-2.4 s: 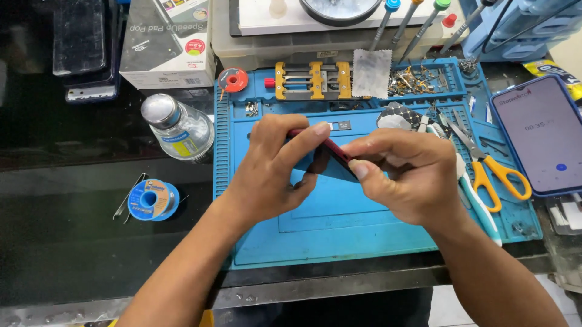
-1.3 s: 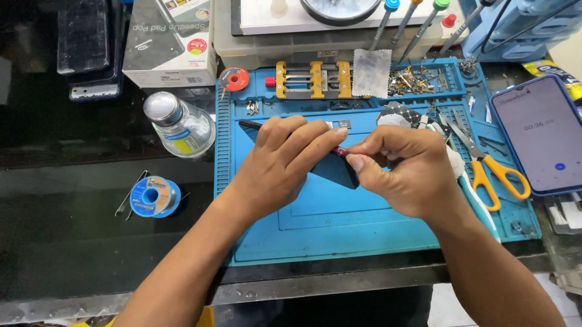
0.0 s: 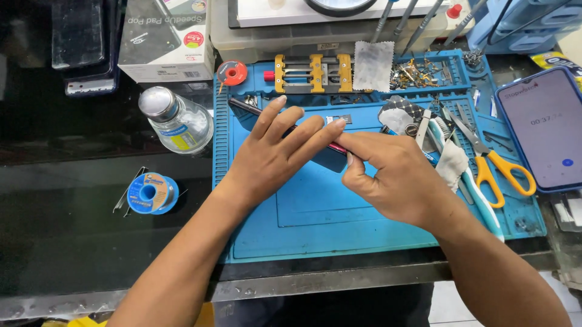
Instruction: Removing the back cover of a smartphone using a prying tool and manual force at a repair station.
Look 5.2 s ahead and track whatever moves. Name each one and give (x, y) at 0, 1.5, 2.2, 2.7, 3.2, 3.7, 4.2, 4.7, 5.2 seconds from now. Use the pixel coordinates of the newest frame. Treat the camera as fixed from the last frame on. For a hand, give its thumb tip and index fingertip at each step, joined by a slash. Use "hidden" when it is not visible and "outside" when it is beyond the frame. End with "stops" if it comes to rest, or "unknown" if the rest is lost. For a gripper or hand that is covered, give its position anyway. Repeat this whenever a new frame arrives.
red and black smartphone: (293, 133) (276, 126) (275, 125) (282, 129) (292, 139) (301, 144) (310, 153) (278, 127) (313, 115)
left hand: (311, 125)/(339, 120) (279, 112)/(236, 79) (262, 100)/(233, 74) (259, 97)/(244, 89) (268, 101)/(257, 106) (276, 109)/(264, 109) (299, 127)/(261, 85) (249, 92)/(240, 81) (344, 166)/(269, 68)
right hand: (351, 157)/(331, 150) (332, 168)/(307, 146) (342, 169)/(325, 143) (341, 164)/(331, 130) (347, 162)/(332, 128) (359, 156)/(347, 133) (339, 156)/(329, 148) (345, 181)/(337, 137) (367, 135)/(371, 91)

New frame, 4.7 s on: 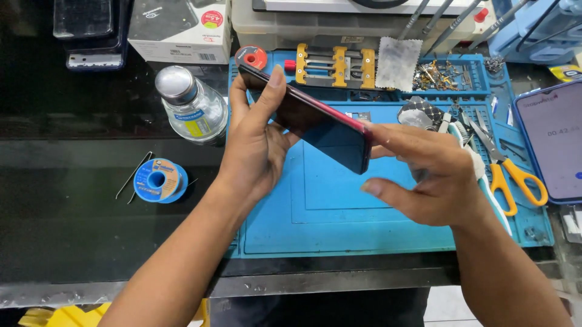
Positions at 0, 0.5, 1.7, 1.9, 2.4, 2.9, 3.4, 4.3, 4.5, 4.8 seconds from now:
red and black smartphone: (307, 118) (342, 109) (319, 139) (318, 149) (320, 160) (322, 156) (322, 156) (323, 154) (314, 132) (346, 118)
left hand: (282, 78)/(267, 66) (372, 163)/(307, 54) (341, 122)/(297, 40) (331, 108)/(322, 66) (339, 120)/(329, 93) (330, 113)/(320, 93) (337, 110)/(326, 102) (330, 108)/(323, 107) (317, 96)/(313, 83) (361, 159)/(313, 60)
right hand: (371, 179)/(370, 133) (398, 133)/(406, 88) (360, 178)/(382, 125) (328, 237)/(338, 168) (326, 230)/(333, 179) (307, 233)/(327, 199) (306, 229)/(333, 213) (313, 227)/(340, 219) (318, 216)/(341, 205) (401, 157)/(399, 100)

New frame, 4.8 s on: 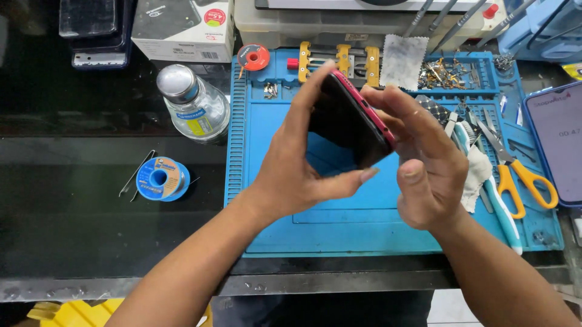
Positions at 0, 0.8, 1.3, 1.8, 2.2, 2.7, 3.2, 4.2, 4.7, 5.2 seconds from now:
red and black smartphone: (350, 123) (363, 137) (348, 152) (336, 143) (335, 140) (322, 119) (333, 98) (320, 132) (317, 130) (309, 122)
left hand: (365, 164)/(317, 64) (380, 185)/(342, 84) (366, 175)/(378, 125) (360, 155)/(379, 128) (372, 154)/(392, 139) (353, 152)/(341, 106) (317, 102)/(244, 56) (312, 96)/(288, 92) (312, 98)/(283, 90) (317, 106)/(270, 69)
right hand: (407, 163)/(405, 105) (405, 175)/(389, 124) (401, 154)/(393, 126) (392, 149)/(391, 133) (390, 152)/(387, 148) (353, 181)/(346, 129) (379, 141)/(381, 107) (379, 157)/(375, 130) (379, 153)/(375, 134) (362, 159)/(359, 148)

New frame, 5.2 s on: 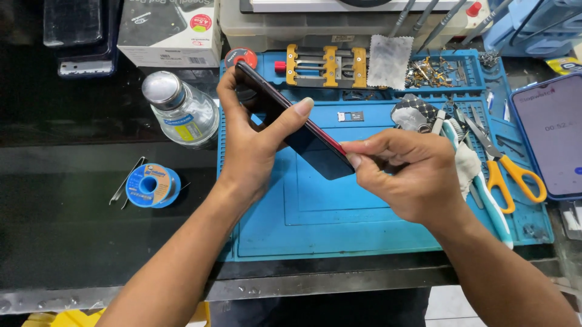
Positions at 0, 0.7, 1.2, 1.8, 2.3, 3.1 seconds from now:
red and black smartphone: (296, 123) (301, 124) (370, 81) (279, 99) (293, 111) (294, 112)
left hand: (304, 106)/(256, 71) (280, 94)/(262, 86) (317, 121)/(270, 84) (298, 102)/(218, 38) (320, 121)/(245, 49) (328, 125)/(260, 58)
right hand: (351, 158)/(348, 147) (343, 206)/(343, 137) (428, 105)/(434, 75) (359, 152)/(348, 125) (348, 155)/(334, 133) (340, 148)/(334, 137)

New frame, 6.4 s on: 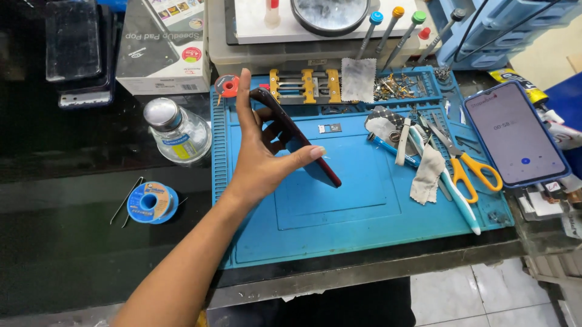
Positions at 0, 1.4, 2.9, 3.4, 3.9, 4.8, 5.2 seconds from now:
red and black smartphone: (296, 138) (291, 145) (290, 142) (290, 142) (290, 144) (284, 140) (282, 140)
left hand: (318, 149)/(246, 75) (319, 167)/(251, 72) (319, 160)/(249, 73) (320, 161)/(249, 72) (318, 163)/(249, 72) (302, 154)/(244, 73) (298, 153)/(245, 75)
right hand: (571, 144)/(565, 128) (316, 139)/(310, 129) (311, 134)/(305, 125) (311, 133)/(307, 127) (313, 132)/(303, 117) (313, 164)/(293, 110) (313, 149)/(280, 116)

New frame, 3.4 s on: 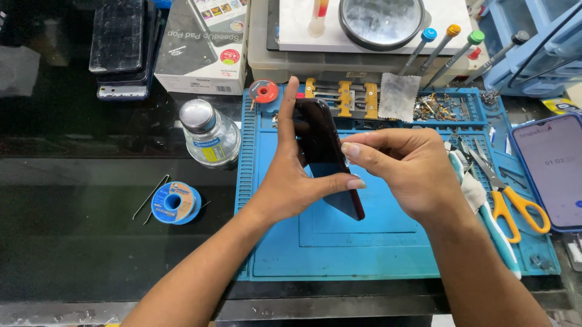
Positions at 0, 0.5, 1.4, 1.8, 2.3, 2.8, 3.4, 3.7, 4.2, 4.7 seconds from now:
red and black smartphone: (328, 157) (328, 159) (320, 153) (319, 153) (297, 128) (302, 136) (300, 133) (297, 138) stops
left hand: (360, 180)/(293, 80) (358, 183)/(292, 79) (339, 171)/(285, 79) (335, 169)/(285, 81) (305, 130)/(248, 73) (325, 148)/(261, 73) (322, 140)/(272, 79) (323, 145)/(271, 78) (308, 125)/(276, 85) (317, 131)/(281, 87)
right hand: (349, 149)/(345, 141) (351, 148)/(341, 130) (354, 184)/(336, 124) (356, 169)/(319, 128) (351, 181)/(332, 152) (342, 177)/(331, 155) (337, 175)/(326, 157) (331, 182)/(322, 167) (331, 174)/(326, 162) (333, 177)/(329, 153)

